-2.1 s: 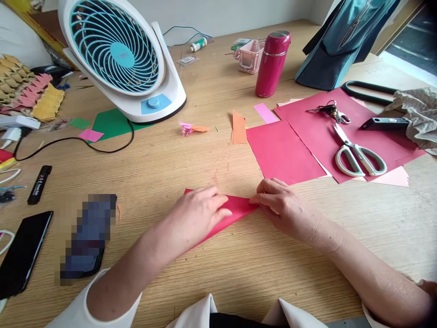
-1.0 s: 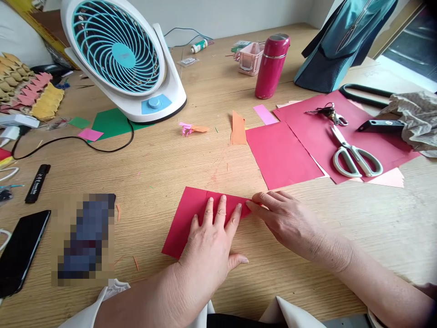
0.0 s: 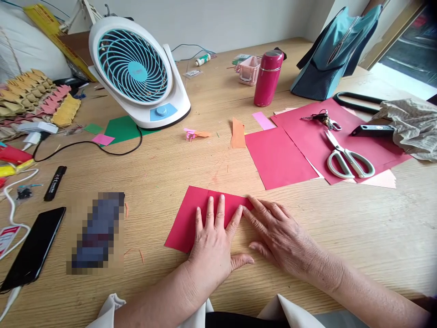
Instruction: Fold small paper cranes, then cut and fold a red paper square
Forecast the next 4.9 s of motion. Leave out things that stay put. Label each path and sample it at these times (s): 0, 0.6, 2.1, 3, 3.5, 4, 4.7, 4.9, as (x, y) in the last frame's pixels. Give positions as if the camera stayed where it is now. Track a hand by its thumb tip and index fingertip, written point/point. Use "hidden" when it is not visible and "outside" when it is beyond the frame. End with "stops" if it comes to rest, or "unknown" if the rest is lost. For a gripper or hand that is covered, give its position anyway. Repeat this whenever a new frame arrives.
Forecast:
folded red paper: (196, 210) (198, 209) (207, 204) (223, 190) (248, 154) (242, 148) (235, 157) (238, 155)
left hand: (249, 259)/(241, 206) (252, 256)/(240, 208) (193, 235)/(201, 227) (202, 186)/(201, 184) (232, 171)/(229, 169) (235, 169)/(227, 176) (195, 139)/(194, 148) (202, 142)/(203, 150)
right hand: (249, 242)/(244, 210) (247, 242)/(247, 206) (249, 213)/(241, 211) (232, 195)/(236, 169) (257, 163)/(256, 162) (243, 179)/(243, 179) (235, 187)/(242, 195) (235, 186)/(241, 194)

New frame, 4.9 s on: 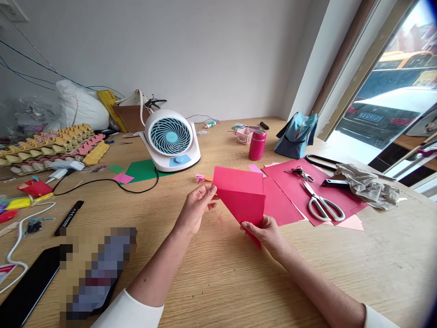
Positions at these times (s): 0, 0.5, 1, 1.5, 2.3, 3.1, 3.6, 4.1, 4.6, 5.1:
folded red paper: (242, 199) (230, 205) (227, 214) (236, 214) (240, 220) (242, 218) (243, 222) (242, 219) (245, 213) (242, 211)
left hand: (220, 190)/(218, 194) (197, 224)/(203, 222) (220, 243)/(222, 242) (223, 206)/(230, 209) (215, 204)/(220, 214) (224, 207)/(220, 219) (229, 214)/(228, 213) (226, 212)/(224, 215) (230, 213)/(227, 222) (240, 221)/(234, 227)
right hand: (241, 223)/(245, 231) (237, 233)/(242, 240) (235, 239)/(238, 236) (243, 230)/(237, 236) (247, 223)/(245, 226) (252, 218)/(249, 221) (252, 218)/(248, 220) (254, 217)/(248, 218) (258, 215)/(252, 212) (236, 232)/(238, 237)

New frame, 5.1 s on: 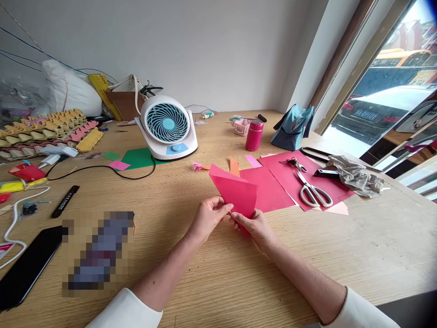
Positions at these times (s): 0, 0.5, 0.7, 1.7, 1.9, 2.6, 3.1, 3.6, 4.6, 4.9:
folded red paper: (237, 194) (229, 197) (220, 193) (201, 186) (200, 185) (213, 209) (226, 200) (212, 192) (189, 183) (195, 187)
white-handled scissors: (311, 190) (311, 190) (311, 190) (307, 189) (300, 189) (253, 189) (259, 188) (257, 190) (238, 222) (239, 221)
left hand: (234, 203)/(229, 209) (210, 185)/(206, 187) (197, 176)/(193, 178) (183, 167)/(189, 167) (183, 169)/(189, 171) (209, 185)/(209, 196) (225, 201)/(224, 207) (210, 188)/(214, 192) (186, 172)/(189, 174) (194, 177)/(198, 181)
right hand: (231, 213)/(232, 218) (226, 222)/(231, 228) (225, 225)/(229, 233) (308, 188)/(313, 189) unknown

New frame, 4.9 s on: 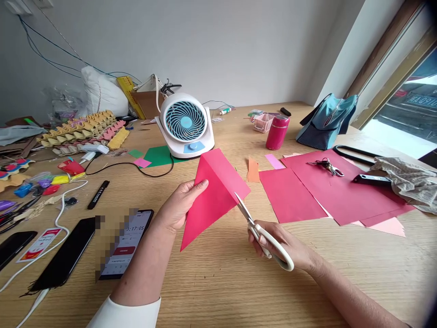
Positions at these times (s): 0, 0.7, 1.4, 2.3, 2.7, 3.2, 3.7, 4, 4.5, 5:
folded red paper: (213, 192) (217, 193) (214, 196) (211, 198) (212, 195) (212, 196) (211, 197) (211, 197) (208, 199) (215, 203)
left hand: (212, 182)/(215, 185) (219, 183)/(222, 185) (225, 191)/(221, 186) (217, 186)/(217, 178) (214, 185)/(213, 175) (215, 186)/(214, 176) (214, 186)/(213, 176) (213, 187)/(213, 176) (214, 187)/(215, 173) (219, 191)/(218, 182)

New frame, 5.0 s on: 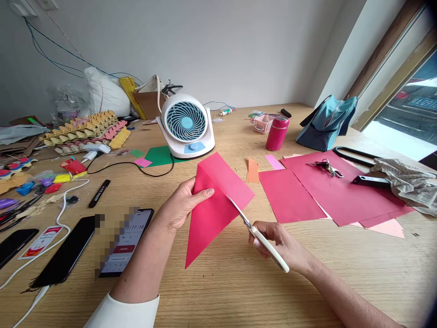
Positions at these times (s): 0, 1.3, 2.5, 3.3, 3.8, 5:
folded red paper: (214, 202) (218, 204) (218, 215) (224, 227) (223, 228) (230, 232)
left hand: (218, 191)/(218, 182) (221, 194)/(223, 181) (228, 198)/(228, 189) (238, 205)/(235, 196) (237, 205)/(236, 197) (238, 193)/(232, 198)

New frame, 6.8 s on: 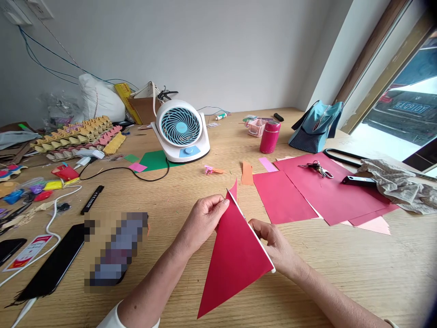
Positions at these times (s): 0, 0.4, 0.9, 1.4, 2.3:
folded red paper: (232, 254) (229, 255) (228, 242) (220, 229) (238, 217)
white-handled scissors: (253, 232) (252, 231) (270, 202) (327, 204) (335, 207)
left hand: (230, 199)/(217, 216) (230, 200)/(213, 215) (226, 195)/(213, 210) (219, 189)/(212, 199) (237, 205)/(227, 218)
right hand: (244, 238)/(250, 245) (242, 235)/(253, 245) (271, 209)/(278, 212) (315, 199)/(319, 199) (254, 213)/(259, 229)

